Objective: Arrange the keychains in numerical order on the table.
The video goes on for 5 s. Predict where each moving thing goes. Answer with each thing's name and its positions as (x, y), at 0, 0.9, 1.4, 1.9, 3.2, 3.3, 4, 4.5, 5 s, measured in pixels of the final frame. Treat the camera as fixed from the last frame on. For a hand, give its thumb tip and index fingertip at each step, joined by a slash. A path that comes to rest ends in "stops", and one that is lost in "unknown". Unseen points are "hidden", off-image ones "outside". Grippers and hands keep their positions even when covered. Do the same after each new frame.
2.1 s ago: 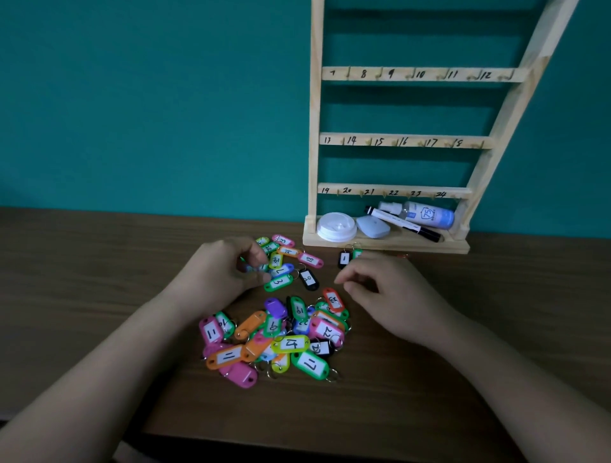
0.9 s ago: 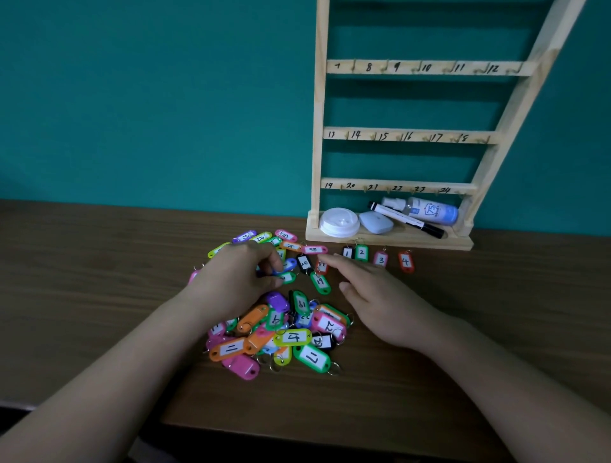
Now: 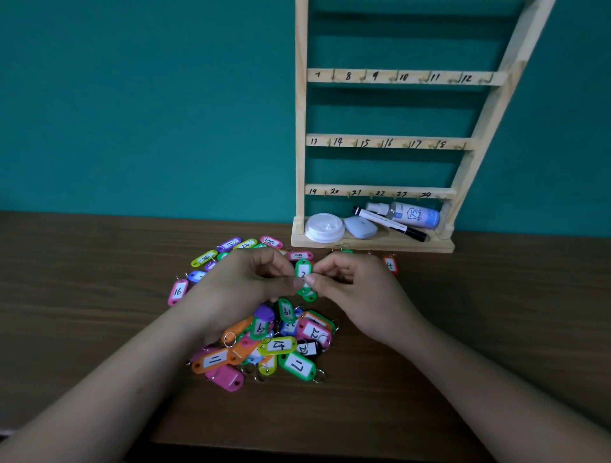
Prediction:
green keychain numbered 3: (303, 272) (365, 264) stops
orange keychain numbered 4: (238, 329) (238, 329) (238, 329) (238, 329) (238, 329) (231, 334) (236, 336) (233, 328) (242, 285)
purple keychain numbered 5: (264, 313) (264, 313) (264, 313) (264, 313) (264, 313) (264, 313) (250, 303) (243, 309) (256, 277)
green keychain numbered 2: (213, 329) (213, 329) (213, 329) (213, 329) (205, 308) (202, 304) (206, 308) stops
left hand: (300, 284)/(293, 283) (277, 271)/(273, 271) (252, 272)/(251, 273) (210, 316)/(211, 290) (205, 303)/(193, 283) (204, 297)/(194, 280) (226, 337)/(229, 319) (225, 330)/(218, 315) (230, 290)/(222, 286)
right hand: (309, 279)/(309, 279) (370, 256)/(372, 256) (347, 263)/(344, 261) (272, 295)/(251, 294) (220, 314)/(234, 305) (216, 325)/(233, 311) (240, 307)/(254, 302) (232, 312)/(251, 303) (261, 282)/(264, 280)

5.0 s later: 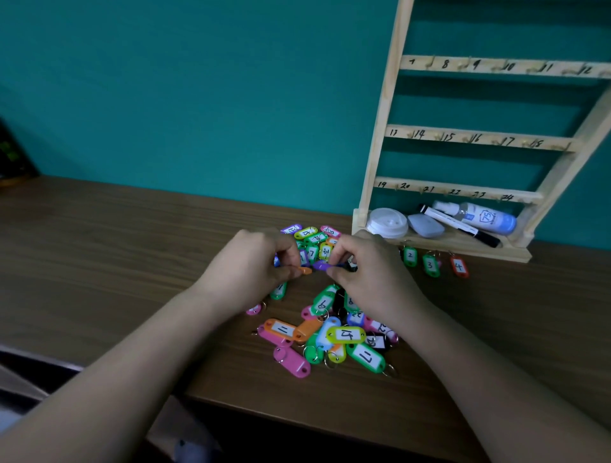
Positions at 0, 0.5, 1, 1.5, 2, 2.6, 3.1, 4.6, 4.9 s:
orange keychain numbered 4: (303, 271) (306, 279) (306, 280) (307, 279) (330, 263) (436, 246) (462, 264) stops
purple keychain numbered 5: (320, 265) (328, 273) (329, 273) (329, 274) (329, 275) (335, 277) hidden (361, 266) (381, 260)
left hand: (296, 275)/(291, 270) (292, 278)/(288, 260) (291, 275)/(293, 259) (307, 280)/(304, 269) (323, 260)/(317, 243) (327, 270)/(327, 264) (338, 277)/(329, 268) (358, 266)/(343, 247) (372, 264)/(357, 254)
right hand: (326, 271)/(331, 268) (343, 268)/(337, 268) (345, 272)/(340, 270) (324, 275)/(324, 273) (343, 263)/(342, 262) (448, 244)/(440, 237) (474, 264)/(473, 259) (382, 275)/(382, 278) (386, 270)/(381, 277)

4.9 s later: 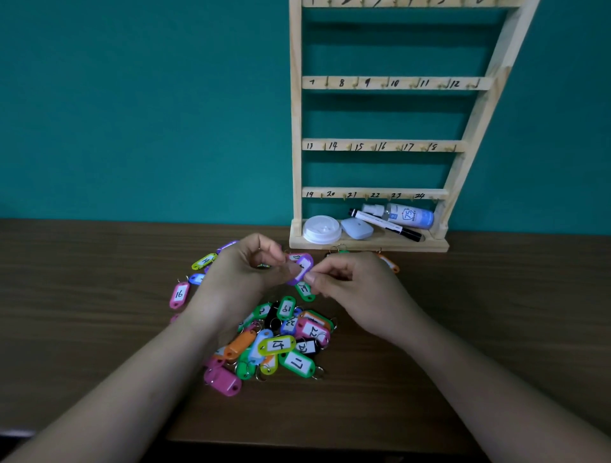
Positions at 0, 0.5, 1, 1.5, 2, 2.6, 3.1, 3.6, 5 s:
purple keychain numbered 5: (301, 267) (342, 269) (410, 262) (408, 264) stops
black keychain numbered 1: (272, 315) (272, 315) (272, 315) (272, 315) (272, 315) (272, 315) (272, 315) (272, 317) (284, 278)
green keychain numbered 2: (209, 308) (209, 308) (209, 308) (209, 308) (209, 308) (258, 301) (257, 299) (257, 296) (270, 293)
green keychain numbered 19: (285, 307) (285, 307) (285, 307) (285, 307) (285, 307) (285, 289) (285, 286) hidden hidden
green keychain numbered 10: (245, 319) (245, 319) (245, 319) (245, 319) (245, 319) (237, 314) hidden hidden (223, 327)
left hand: (297, 272)/(283, 264) (298, 278)/(289, 276) (283, 278)/(278, 281) (268, 280)/(264, 281) (249, 295)/(244, 285) (261, 291)/(250, 285) (265, 293)/(258, 285) (258, 294)/(250, 288) (276, 273)/(284, 292)
right hand: (310, 276)/(307, 283) (346, 261)/(342, 260) (412, 250)/(409, 256) (400, 250)/(401, 252) (311, 295)/(293, 293) (297, 298)/(275, 271) (292, 305)/(283, 298) (271, 306)/(261, 297) (296, 278)/(299, 276)

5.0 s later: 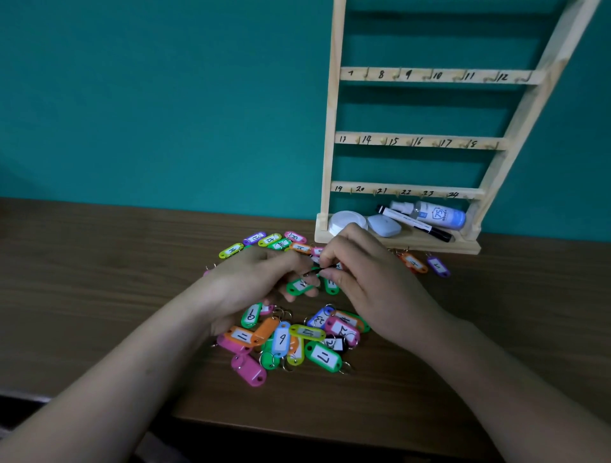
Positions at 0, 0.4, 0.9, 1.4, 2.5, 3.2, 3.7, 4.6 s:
black keychain numbered 1: (313, 271) (319, 267) (333, 276) (358, 255) hidden (355, 257) stops
green keychain numbered 2: (299, 285) (291, 284) (304, 278) (317, 272) (337, 260) (368, 256) stops
left hand: (306, 266)/(312, 285) (314, 268)/(309, 280) (316, 270)/(321, 275) (318, 267)/(319, 248) (315, 264)/(312, 252) (294, 266)/(290, 259) (282, 296)/(280, 276) (270, 293)/(265, 275)
right hand: (326, 271)/(329, 270) (336, 269)/(337, 262) (338, 273)/(337, 268) (362, 246)/(366, 246) (345, 256)/(344, 251) (374, 244)/(377, 245) (348, 291)/(335, 287) (339, 304)/(306, 300)

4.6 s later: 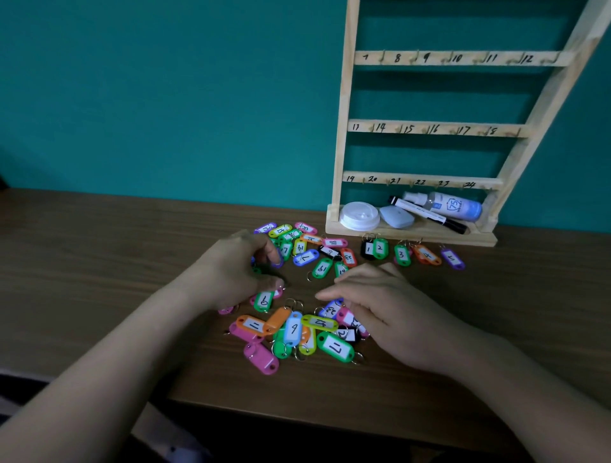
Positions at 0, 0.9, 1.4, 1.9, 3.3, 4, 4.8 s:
green keychain numbered 10: (264, 300) (294, 290) (298, 293) (299, 288) stops
pink keychain numbered 7: (277, 292) (284, 286) (280, 274) stops
orange numbered keychain: (358, 310) (358, 310) (358, 310) (358, 310) (350, 293) (353, 289) (353, 289)
green numbered keychain: (371, 314) (371, 314) (371, 314) (371, 314) (371, 314) (357, 312) (372, 307)
orange keychain numbered 12: (277, 321) (277, 321) (277, 321) (277, 321) hidden (265, 292) (270, 288)
left hand: (281, 283)/(276, 265) (273, 280)/(275, 262) (274, 271)/(270, 256) (286, 292)/(279, 265) (293, 322)/(289, 271) (275, 307)/(271, 284) (271, 299)/(281, 268)
right hand: (351, 295)/(318, 291) (330, 297)/(286, 278) (334, 299)/(293, 284) (362, 285)/(333, 282) (376, 286)/(345, 282) (360, 318)/(359, 304) (354, 310)/(347, 296)

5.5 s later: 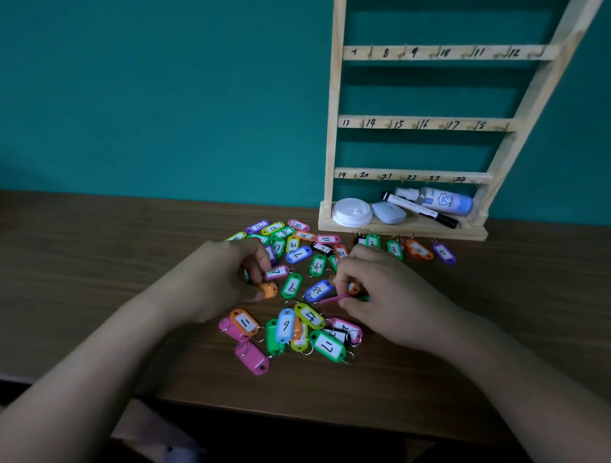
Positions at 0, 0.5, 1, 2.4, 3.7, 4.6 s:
blue keychain numbered 20: (318, 290) (318, 290) (312, 284) (306, 281) hidden hidden
yellow keychain numbered 24: (309, 315) (310, 316) (310, 297) hidden hidden hidden
light blue keychain numbered 9: (285, 326) (286, 325) (271, 301) (264, 302) stops
orange keychain: (298, 330) (298, 330) (298, 330) (289, 302) hidden hidden
green keychain: (274, 338) (274, 338) (274, 338) (274, 338) (274, 338) (264, 316)
left hand: (261, 295)/(266, 273) (291, 310)/(282, 279) (274, 291)/(265, 268) (240, 316)/(241, 305) (233, 339)/(239, 315) (234, 325)/(247, 303)
right hand: (336, 300)/(343, 295) (343, 306)/(313, 310) (346, 299)/(304, 284) (307, 308)/(318, 301) (249, 344)/(285, 322) (262, 315)/(276, 302)

